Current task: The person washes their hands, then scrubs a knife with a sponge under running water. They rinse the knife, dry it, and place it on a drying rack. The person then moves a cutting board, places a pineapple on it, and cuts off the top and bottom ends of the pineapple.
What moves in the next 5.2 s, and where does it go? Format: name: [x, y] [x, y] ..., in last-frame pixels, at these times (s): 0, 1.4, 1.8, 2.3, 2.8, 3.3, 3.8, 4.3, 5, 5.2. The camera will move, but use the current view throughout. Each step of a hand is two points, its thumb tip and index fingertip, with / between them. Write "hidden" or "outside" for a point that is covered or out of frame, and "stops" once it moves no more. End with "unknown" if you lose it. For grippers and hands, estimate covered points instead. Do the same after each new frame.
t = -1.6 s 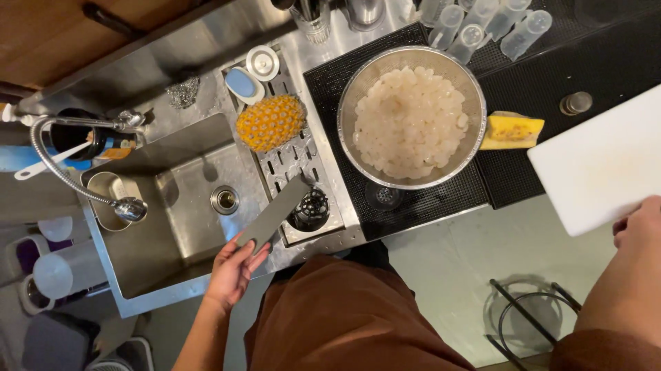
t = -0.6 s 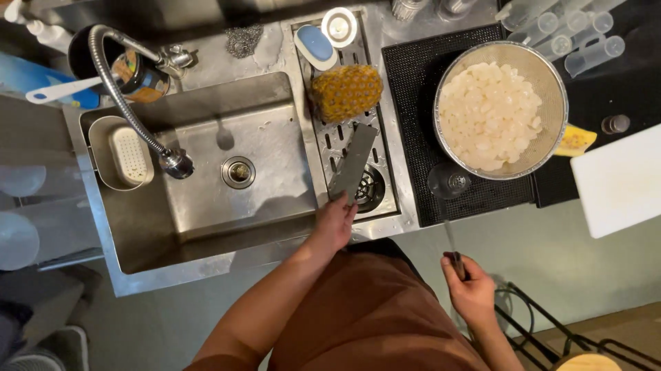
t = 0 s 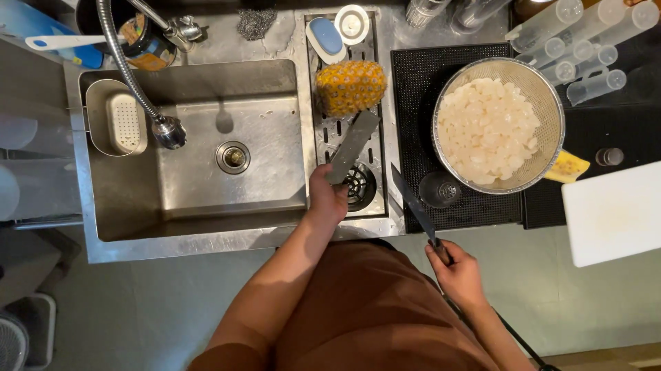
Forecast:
grey sharpening stone: [352, 148] [343, 153] [339, 149] [337, 140] [369, 129] stops
cleaver knife with dark handle: [415, 208] [400, 204] [401, 192] [389, 177] [365, 149] [381, 162] [377, 168] [381, 162] [373, 160] [372, 158]
yellow pineapple: [350, 88] [386, 37] [418, 34] stops
left hand: [331, 167]/[335, 166] [390, 73]/[370, 19] [350, 98]/[332, 79] [350, 140]/[321, 115] [342, 159]/[354, 131] [380, 193]/[380, 158] [389, 198]/[372, 159] [382, 194]/[373, 158] [381, 191]/[376, 148] [380, 190]/[372, 149]
right hand: [429, 250]/[434, 248] [421, 244]/[426, 237] [417, 237]/[423, 232] [402, 222]/[409, 217] [370, 188]/[381, 178] [384, 198]/[395, 186] [380, 201]/[390, 189] [383, 193]/[392, 186] [373, 192]/[386, 194] [374, 189]/[386, 193]

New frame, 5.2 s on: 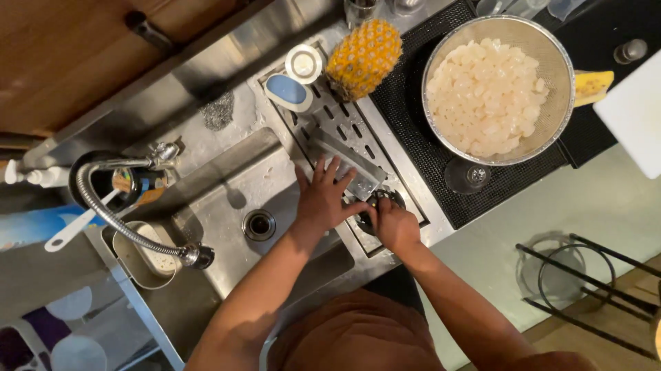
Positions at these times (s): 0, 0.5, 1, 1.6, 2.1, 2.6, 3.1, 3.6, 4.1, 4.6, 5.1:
cleaver knife with dark handle: [357, 180] [354, 183] [352, 182] [352, 172] [347, 161] [348, 169] [351, 173] [349, 173] [351, 173] [347, 174] [350, 182]
left hand: [369, 213]/[353, 173] [366, 212]/[351, 172] [362, 207]/[347, 167] [364, 201]/[348, 161] [359, 192]/[342, 154] [358, 192]/[341, 153] [358, 197]/[343, 158] [359, 197]/[346, 159] [358, 197]/[345, 159] [357, 200]/[343, 162] [357, 206]/[343, 166]
right hand: [370, 209]/[385, 210] [368, 212]/[381, 214] [369, 207]/[380, 208] [369, 201]/[379, 199] [364, 187]/[376, 189] [362, 192]/[374, 193] [365, 196]/[376, 198] [366, 197]/[378, 201] [363, 195]/[377, 201] [363, 196]/[377, 201] [365, 206]/[377, 208]

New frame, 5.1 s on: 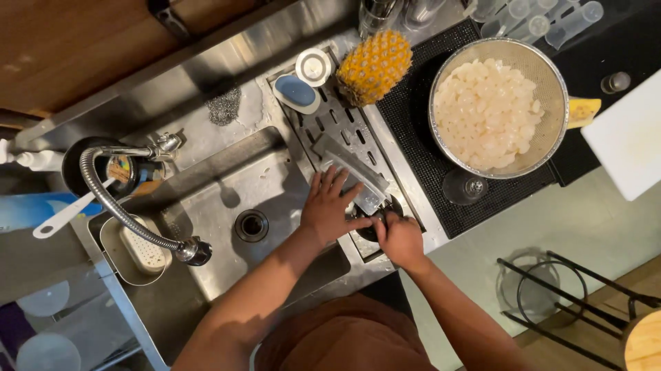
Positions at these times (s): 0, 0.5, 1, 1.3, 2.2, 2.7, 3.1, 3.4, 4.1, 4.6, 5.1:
grey sharpening stone: [346, 162] [346, 162] [364, 167] [356, 177] [344, 180] stops
cleaver knife with dark handle: [365, 195] [365, 179] [406, 176] [413, 206] [365, 189] [367, 192] [359, 180] [360, 185] [356, 178] [361, 186] [356, 169]
left hand: [372, 219]/[360, 178] [365, 201]/[361, 166] [349, 150]/[356, 141] [352, 154]/[353, 157] [357, 160]/[361, 156] [352, 164]/[360, 157] [349, 157]/[355, 154] [346, 155]/[355, 151] [350, 147]/[354, 147] [350, 148]/[357, 144] [357, 138]/[357, 142]
right hand: [376, 220]/[387, 223] [379, 210]/[391, 213] [424, 218]/[423, 225] [428, 236]/[425, 233] [369, 203]/[378, 215] [369, 202]/[375, 212] [367, 197]/[376, 212] [366, 198]/[376, 212] [362, 195]/[372, 207] [365, 194]/[371, 208] [364, 188]/[374, 203]

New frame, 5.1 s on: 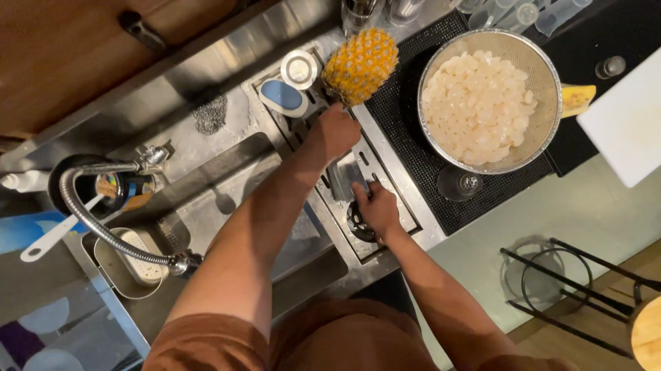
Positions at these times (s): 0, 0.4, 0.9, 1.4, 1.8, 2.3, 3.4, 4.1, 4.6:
grey sharpening stone: [336, 177] [336, 177] [336, 177] [336, 177] [336, 177] [336, 177] [336, 177] [336, 177] [298, 152]
cleaver knife with dark handle: [348, 171] [348, 165] [349, 188] [343, 165] [346, 172] [302, 260] [182, 304] [332, 242] [380, 210]
left hand: [346, 140]/[347, 144] [346, 134]/[343, 139] [346, 144]/[345, 148] [340, 137]/[339, 143] [338, 146]/[346, 142] [137, 272]/[130, 273] [191, 302]/[201, 297] [236, 249]/[237, 246] [318, 172]/[290, 162]
right hand: [356, 190]/[369, 204] [353, 181]/[365, 195] [351, 193]/[362, 206] [346, 180]/[358, 193] [352, 184]/[367, 201] [322, 284]/[327, 281] [210, 322]/[201, 309] [355, 289]/[350, 268] [388, 253]/[393, 233]

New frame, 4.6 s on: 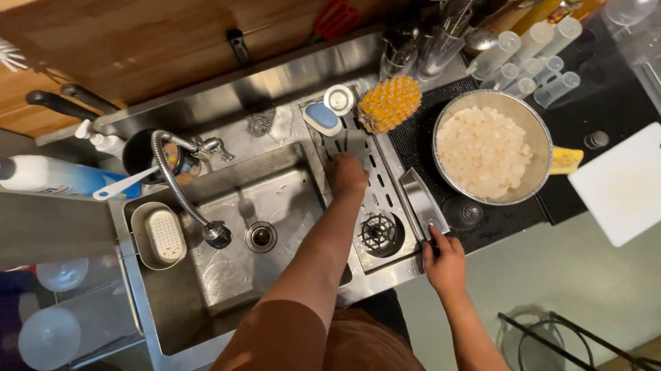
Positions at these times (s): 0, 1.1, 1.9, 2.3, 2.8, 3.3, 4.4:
grey sharpening stone: [355, 150] [296, 152] [288, 143] [285, 141] [260, 141] [266, 139] [266, 139]
cleaver knife with dark handle: [422, 206] [431, 219] [432, 220] [430, 214] [397, 220] [292, 289] [278, 260]
left hand: [368, 171]/[344, 159] [300, 139]/[301, 154] [289, 124]/[275, 132] [274, 121]/[276, 129] [256, 135]/[259, 140] [284, 265]/[285, 261] [231, 157]/[235, 162]
right hand: [425, 244]/[432, 227] [439, 261]/[447, 243] [440, 260]/[447, 241] [438, 258]/[444, 239] [414, 261]/[415, 241] [336, 302]/[329, 285] [327, 273]/[319, 256]

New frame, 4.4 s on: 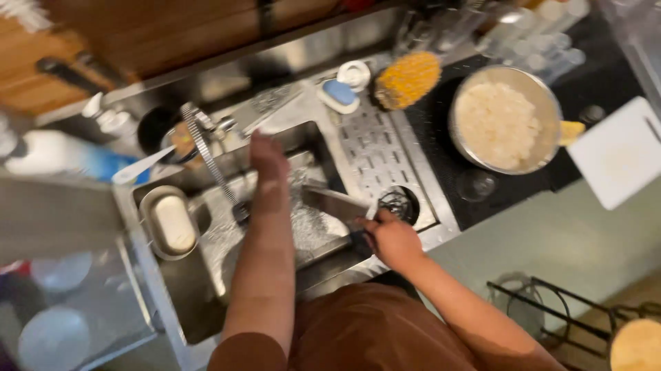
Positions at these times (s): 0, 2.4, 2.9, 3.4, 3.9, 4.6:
cleaver knife with dark handle: [339, 205] [571, 120] [571, 120] [539, 132] [578, 129] [539, 150]
yellow pineapple: [408, 79] [408, 79] [408, 79] [408, 79] [408, 79] [441, 93]
white cutting board: [618, 153] outside [491, 138] [381, 199] [410, 194] [497, 152]
left hand: [256, 136]/[260, 140] [499, 213]/[467, 179] unknown
right hand: [366, 237]/[356, 222] [618, 215]/[615, 205] [426, 201]/[419, 197] [450, 190]/[449, 184] [481, 220]/[490, 205] [468, 247]/[471, 224]

